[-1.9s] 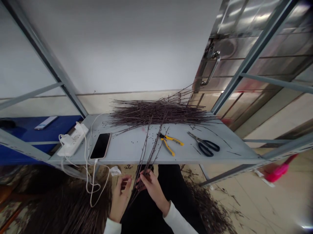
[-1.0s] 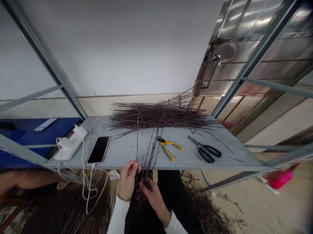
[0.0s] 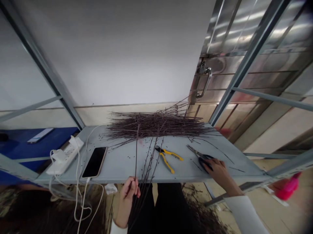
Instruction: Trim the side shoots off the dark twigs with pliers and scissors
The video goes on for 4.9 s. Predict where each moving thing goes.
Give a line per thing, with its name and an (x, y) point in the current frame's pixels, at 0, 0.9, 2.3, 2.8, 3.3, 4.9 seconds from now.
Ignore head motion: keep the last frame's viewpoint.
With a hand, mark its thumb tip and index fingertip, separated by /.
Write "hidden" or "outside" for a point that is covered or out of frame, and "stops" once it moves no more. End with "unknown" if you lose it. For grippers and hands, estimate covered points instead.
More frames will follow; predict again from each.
dark-handled scissors: (206, 161) (212, 163) (165, 168) (162, 151) (168, 147) (165, 157)
left hand: (136, 181)/(137, 189) (137, 172)/(139, 175) (139, 171)/(140, 173) (138, 179)/(141, 185) (139, 165)/(141, 169) (142, 167)/(143, 173)

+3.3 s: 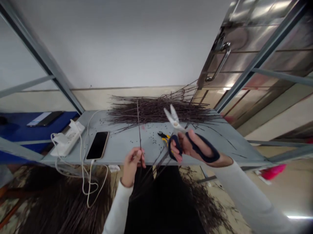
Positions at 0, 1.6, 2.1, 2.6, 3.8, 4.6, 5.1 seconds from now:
bunch of dark twigs: (148, 165) (151, 159) (148, 155) (150, 157) (151, 158) (155, 153) (156, 155)
dark-handled scissors: (182, 133) (175, 145) hidden hidden (190, 137) (169, 134) (182, 140)
left hand: (143, 151)/(144, 154) (145, 153)/(146, 157) (146, 158)/(148, 163) (146, 160)/(149, 167) (145, 155)/(145, 161) (155, 150)/(152, 146) (154, 156)/(153, 155)
right hand: (189, 131)/(176, 150) (180, 143)/(168, 160) unknown

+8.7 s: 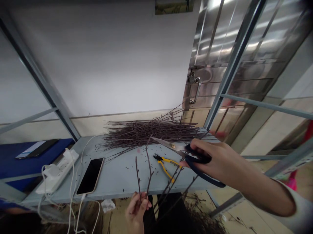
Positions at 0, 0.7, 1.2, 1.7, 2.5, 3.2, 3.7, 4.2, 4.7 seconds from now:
bunch of dark twigs: (151, 187) (147, 187) (145, 178) (145, 177) (144, 177) (147, 179) (144, 179) (143, 180) (148, 182)
dark-handled scissors: (185, 153) (181, 178) (179, 173) (180, 160) (184, 164) (188, 160) (187, 168) (184, 164) (186, 164)
left hand: (146, 199)/(143, 196) (143, 195)/(139, 192) (140, 188)/(137, 183) (142, 189)/(138, 184) (144, 193)/(141, 188) (146, 196)/(144, 190) (144, 194)/(141, 191) (141, 192)/(138, 190) (143, 180)/(140, 176)
right hand: (182, 160)/(195, 157) (176, 188)/(184, 189) (179, 181)/(180, 169) (185, 166)/(186, 159) (192, 165)/(189, 161) (190, 165)/(195, 159) (192, 176)/(194, 168) (191, 169)/(191, 162) (182, 168)/(200, 175)

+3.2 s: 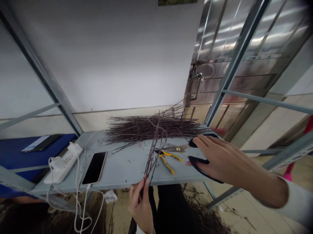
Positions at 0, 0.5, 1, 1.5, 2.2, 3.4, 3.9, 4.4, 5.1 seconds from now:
bunch of dark twigs: (149, 169) (146, 170) (146, 170) (150, 172) (148, 172) (144, 175) (148, 172) stops
dark-handled scissors: (189, 151) (187, 159) (185, 156) (187, 154) (169, 173) (163, 182) (156, 191) (156, 192) (156, 195)
left hand: (148, 184)/(146, 179) (146, 183)/(143, 180) (144, 181)/(141, 179) (146, 170)/(142, 167) (147, 169)/(143, 166) (142, 175)/(138, 173) (144, 174)/(140, 172) (146, 175)/(144, 173) (142, 175)/(140, 173)
right hand: (191, 156)/(195, 150) (192, 166)/(194, 158) (191, 160)/(192, 153) (183, 158)/(200, 164) (164, 178)/(171, 183) (161, 196)/(156, 195) (151, 200)/(149, 192) unknown

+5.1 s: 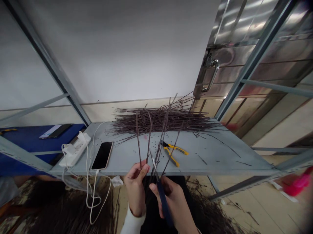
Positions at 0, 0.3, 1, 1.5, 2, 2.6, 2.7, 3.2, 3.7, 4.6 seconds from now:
bunch of dark twigs: (152, 162) (150, 167) (148, 160) (150, 155) (153, 152) (153, 157) (153, 157) (148, 160) (155, 155) (156, 152)
dark-handled scissors: (159, 183) (174, 171) (167, 158) (167, 153) (170, 148) (171, 151) (171, 151) (185, 159) (177, 152) (179, 155)
left hand: (147, 165)/(144, 163) (145, 163)/(141, 160) (143, 154)/(139, 152) (143, 151)/(144, 149) (154, 163)/(152, 157) (150, 165)/(149, 163) (150, 165)/(149, 163) (146, 160)/(145, 158) (154, 164)/(152, 163) (157, 161)/(155, 159)
right hand: (149, 183)/(158, 192) (165, 172)/(169, 181) (153, 163)/(159, 164) (153, 158)/(159, 158) (157, 152)/(162, 152) (157, 155)/(164, 156) (158, 155)/(165, 156) (169, 155)/(172, 156) (171, 150)/(172, 158) (179, 161)/(180, 153)

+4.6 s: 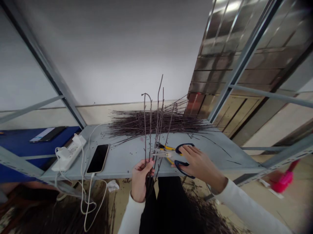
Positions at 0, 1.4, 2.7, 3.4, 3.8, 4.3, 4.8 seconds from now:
bunch of dark twigs: (153, 153) (150, 154) (149, 150) (148, 149) (146, 150) (146, 147) (149, 146)
dark-handled scissors: (175, 156) (192, 154) (188, 142) (187, 141) (192, 141) (163, 151) (166, 147)
left hand: (154, 161)/(152, 160) (151, 163)/(151, 161) (151, 162)/(150, 161) (151, 164)/(150, 161) (148, 160)/(147, 157) (148, 156)/(147, 152) (151, 163)/(146, 152)
right hand: (175, 161)/(176, 154) (190, 156)/(193, 154) (189, 147)/(192, 141) (190, 145)/(192, 143) (187, 145)/(197, 150) (151, 157)/(158, 158) (153, 148)/(160, 150)

